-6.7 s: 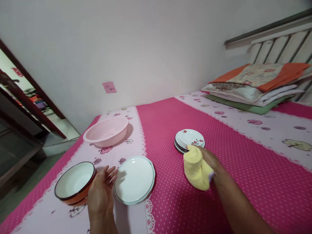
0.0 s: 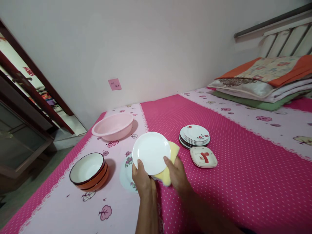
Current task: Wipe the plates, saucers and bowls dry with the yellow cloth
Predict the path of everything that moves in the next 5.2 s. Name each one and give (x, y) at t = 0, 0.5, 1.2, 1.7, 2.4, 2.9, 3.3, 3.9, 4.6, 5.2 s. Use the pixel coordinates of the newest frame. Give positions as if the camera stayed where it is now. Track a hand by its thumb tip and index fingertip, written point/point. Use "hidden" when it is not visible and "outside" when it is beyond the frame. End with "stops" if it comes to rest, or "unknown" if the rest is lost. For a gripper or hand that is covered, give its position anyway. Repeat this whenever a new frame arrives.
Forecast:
yellow cloth: (169, 166) (180, 158) (165, 177) (173, 160) (182, 182) (171, 160) (169, 164) (168, 165) (151, 175) (161, 150)
plain white plate: (152, 153) (158, 167) (151, 150) (162, 141) (156, 144) stops
scalloped plate with pink roses: (131, 172) (131, 172) (131, 172) (131, 172) (131, 172) (131, 172) (133, 173) (139, 170) (145, 167) (158, 179)
left hand: (140, 158)/(139, 156) (139, 155)/(139, 166) (138, 155)/(141, 162) (133, 156)/(135, 155) (112, 163)/(113, 164) (124, 167)/(119, 170) (126, 171)/(120, 175) unknown
right hand: (163, 155)/(163, 151) (171, 153)/(166, 149) (161, 159)/(160, 158) (172, 149)/(171, 149) (177, 167)/(171, 167) (170, 155)/(168, 154) (166, 158)/(166, 158) (167, 156)/(166, 158) (163, 184)/(152, 179) (168, 160)/(160, 155)

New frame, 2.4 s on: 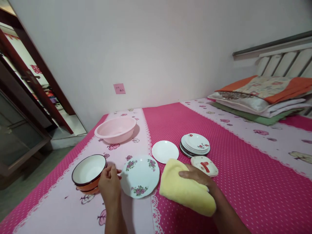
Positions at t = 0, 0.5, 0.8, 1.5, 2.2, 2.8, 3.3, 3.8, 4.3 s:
yellow cloth: (184, 189) (173, 167) (170, 170) (170, 171) (154, 181) (164, 156) (159, 192) (182, 156) (158, 173)
scalloped plate with pink roses: (140, 175) (140, 175) (140, 176) (146, 173) (153, 170) (166, 182) (157, 164) (165, 165) (171, 169)
left hand: (116, 165)/(116, 166) (126, 170)/(121, 173) (127, 175)/(121, 178) unknown
right hand: (180, 173)/(173, 173) (173, 161)/(170, 160) (169, 165)/(167, 164) (169, 162)/(168, 164) (165, 189)/(155, 184) (171, 166)/(163, 161) (159, 186)/(155, 183) (181, 149)/(182, 147) (163, 179)/(157, 181)

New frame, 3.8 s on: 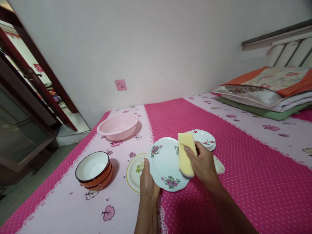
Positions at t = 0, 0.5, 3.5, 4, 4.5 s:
yellow cloth: (187, 153) (162, 171) (173, 166) (176, 151) (166, 201)
scalloped plate with pink roses: (170, 164) (175, 168) hidden (150, 171) (155, 163)
left hand: (148, 158)/(155, 152) (154, 156)/(162, 155) unknown
right hand: (186, 146)/(186, 144) (167, 176)/(161, 179) (175, 167)/(170, 171) (183, 150)/(179, 150) (175, 189)/(169, 196)

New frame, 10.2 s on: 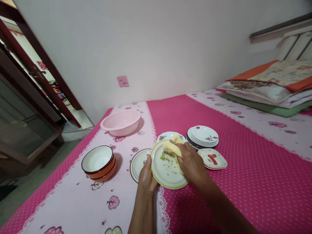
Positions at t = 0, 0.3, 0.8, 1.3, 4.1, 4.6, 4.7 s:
yellow cloth: (174, 151) (169, 177) (187, 149) (162, 170) (152, 176) (137, 198) (134, 204)
yellow-rimmed plate with green pattern: (170, 164) (164, 157) (173, 161) (173, 162) hidden hidden hidden
right hand: (180, 157)/(174, 147) (167, 175)/(163, 170) (187, 144)/(185, 142) (169, 174)/(161, 176) (159, 190)/(152, 186) unknown

